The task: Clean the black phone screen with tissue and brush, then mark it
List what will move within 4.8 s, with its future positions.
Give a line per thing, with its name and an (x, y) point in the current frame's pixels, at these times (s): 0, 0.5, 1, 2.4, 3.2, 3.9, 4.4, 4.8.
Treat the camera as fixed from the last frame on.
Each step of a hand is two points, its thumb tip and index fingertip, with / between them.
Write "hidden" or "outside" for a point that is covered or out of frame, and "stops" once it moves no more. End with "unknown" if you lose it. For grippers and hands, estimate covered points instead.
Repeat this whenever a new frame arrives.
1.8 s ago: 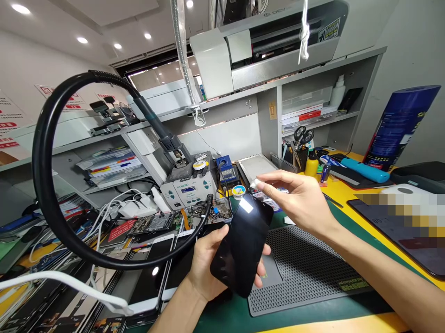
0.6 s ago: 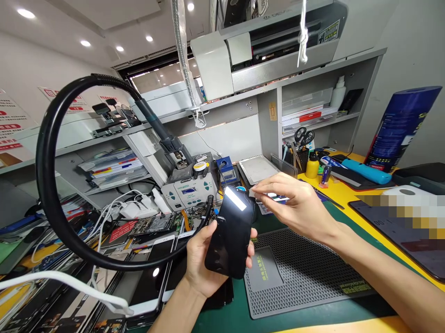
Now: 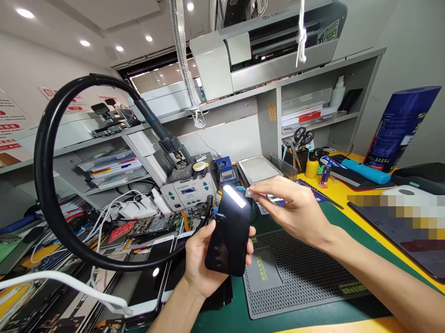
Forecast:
black smartphone: (229, 231) (226, 223) (225, 222) (230, 225) (233, 226) (235, 228) (240, 238) (238, 228)
small folded white tissue: (249, 193) (238, 219) (235, 237) (231, 243) (226, 251) (226, 243) (240, 207) (225, 242)
left hand: (216, 220)/(247, 222) (215, 214)/(234, 213) (215, 212)/(235, 209) (221, 216)/(235, 221) (224, 218)/(237, 225) (227, 219)/(239, 233) (229, 220)/(252, 229) (229, 218)/(241, 237)
right hand: (257, 198)/(249, 194) (248, 223)/(236, 223) (247, 239)/(238, 246) (244, 242)/(237, 249) (241, 251)/(233, 261) (240, 246)/(232, 253) (251, 214)/(245, 215) (238, 247)/(230, 251)

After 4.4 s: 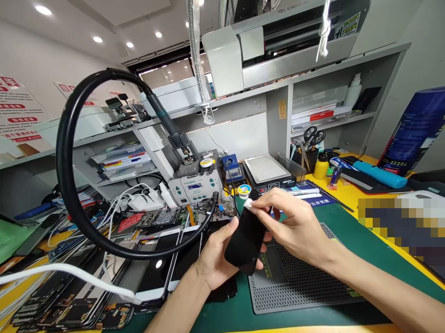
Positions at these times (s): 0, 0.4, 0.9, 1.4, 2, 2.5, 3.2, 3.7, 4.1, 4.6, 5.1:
black smartphone: (247, 234) (244, 225) (239, 219) (230, 214) (233, 217) (239, 226) (237, 221) (242, 230) (239, 224) (243, 230) (240, 225)
small folded white tissue: (248, 203) (233, 236) (233, 244) (237, 244) (242, 228) (257, 195) (244, 234) (255, 196) (238, 236) (256, 193) (240, 229)
left hand: (236, 216)/(259, 226) (236, 214)/(247, 233) (230, 210)/(242, 222) (219, 204)/(241, 207) (222, 210)/(239, 209) (228, 215)/(253, 217) (226, 213)/(240, 215) (230, 217)/(257, 221) (229, 214)/(241, 220) (232, 218)/(258, 219) (232, 217)/(248, 224)
right hand: (259, 211)/(253, 212) (245, 242)/(237, 246) (248, 249)/(239, 255) (251, 249)/(243, 258) (253, 232)/(249, 237) (266, 199)/(260, 201) (255, 241)/(250, 244) (264, 202)/(258, 203) (252, 242)/(245, 246) (266, 198)/(261, 200) (253, 235)/(246, 238)

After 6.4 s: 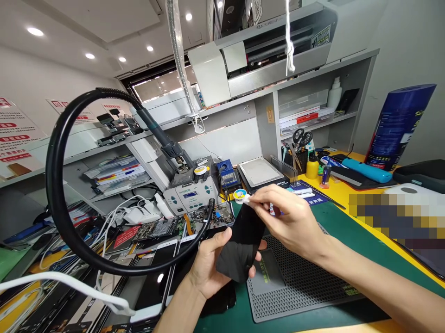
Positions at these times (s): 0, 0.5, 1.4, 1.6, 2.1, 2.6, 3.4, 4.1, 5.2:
black smartphone: (242, 240) (240, 240) (233, 230) (231, 230) (235, 233) (242, 240) (234, 233) (234, 234) (240, 234)
small folded white tissue: (246, 200) (237, 219) (250, 199) (251, 199) (247, 201) (243, 205) (242, 212) (238, 220) (234, 223)
left hand: (232, 228)/(257, 233) (231, 226)/(251, 233) (221, 220)/(245, 219) (220, 220)/(244, 218) (225, 224)/(249, 223) (233, 229)/(255, 230) (225, 222)/(247, 223) (225, 222)/(244, 226) (229, 220)/(250, 227)
right hand: (256, 205)/(251, 208) (249, 224)/(243, 226) (259, 202)/(254, 202) (259, 202)/(255, 203) (256, 206)/(252, 206) (253, 210)/(246, 211) (251, 215)/(249, 221) (249, 224)/(244, 227) (244, 231)/(238, 231)

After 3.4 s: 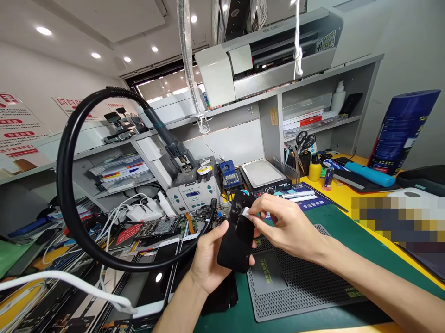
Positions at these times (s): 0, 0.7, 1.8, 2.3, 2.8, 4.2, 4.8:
black smartphone: (237, 232) (237, 234) (243, 233) (238, 225) (237, 225) (232, 220) (238, 218)
small folded white tissue: (245, 212) (242, 219) (238, 222) (244, 231) (245, 234) (243, 242) (228, 247)
left hand: (229, 221)/(250, 223) (229, 221)/(247, 226) (233, 219)/(253, 226) (228, 217)/(242, 220) (228, 215)/(243, 218) (222, 213)/(236, 214) (229, 216)/(232, 231)
right hand: (255, 214)/(253, 220) (253, 223)/(248, 227) (248, 230)/(242, 230) (256, 236)/(251, 240) (256, 237)/(252, 242) (257, 246)/(249, 252) (241, 253)/(231, 257)

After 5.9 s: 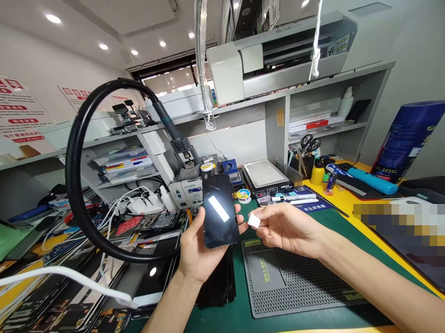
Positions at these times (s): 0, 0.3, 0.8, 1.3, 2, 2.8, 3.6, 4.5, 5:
black smartphone: (220, 209) (212, 206) (198, 202) (195, 205) (224, 217) (225, 218) (235, 225) (238, 228) (239, 228)
small folded white tissue: (254, 220) (253, 215) (237, 174) hidden hidden hidden hidden hidden hidden
white cleaning brush: (299, 202) (299, 202) (299, 202) (299, 202) (284, 209) (281, 212) (271, 235) (278, 221) (283, 210)
left hand: (205, 208)/(226, 202) (199, 205)/(219, 197) (188, 202)/(206, 195) (184, 204)/(203, 197) (211, 214)/(233, 207) (212, 214)/(239, 208) (220, 217)/(247, 215) (225, 217)/(252, 217) (226, 218)/(255, 219)
right hand: (256, 217)/(250, 216) (255, 213)/(252, 212) (235, 173)/(237, 170) unknown

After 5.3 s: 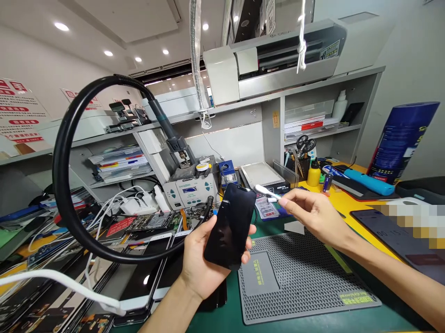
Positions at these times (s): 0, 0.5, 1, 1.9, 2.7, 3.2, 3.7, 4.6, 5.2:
black smartphone: (230, 227) (235, 230) (237, 231) (241, 237) (242, 239) (237, 232) (237, 232) (236, 228) (236, 227)
white cleaning brush: (276, 196) (276, 200) (278, 197) (273, 202) (267, 207) (248, 239) (244, 242) (246, 229) (251, 219)
left hand: (217, 216)/(247, 216) (223, 218)/(250, 219) (225, 219)/(252, 222) (229, 221)/(259, 228) (231, 222)/(261, 229) (225, 215)/(252, 224) (225, 215)/(253, 223) (220, 210)/(252, 224) (220, 211)/(253, 223)
right hand: (280, 203)/(283, 213) (279, 203)/(280, 213) (279, 204)/(281, 214) (277, 205)/(277, 215) (275, 211)/(274, 213) (268, 243)/(259, 239) (264, 245)/(257, 241) (265, 237)/(257, 229) (265, 231)/(258, 225)

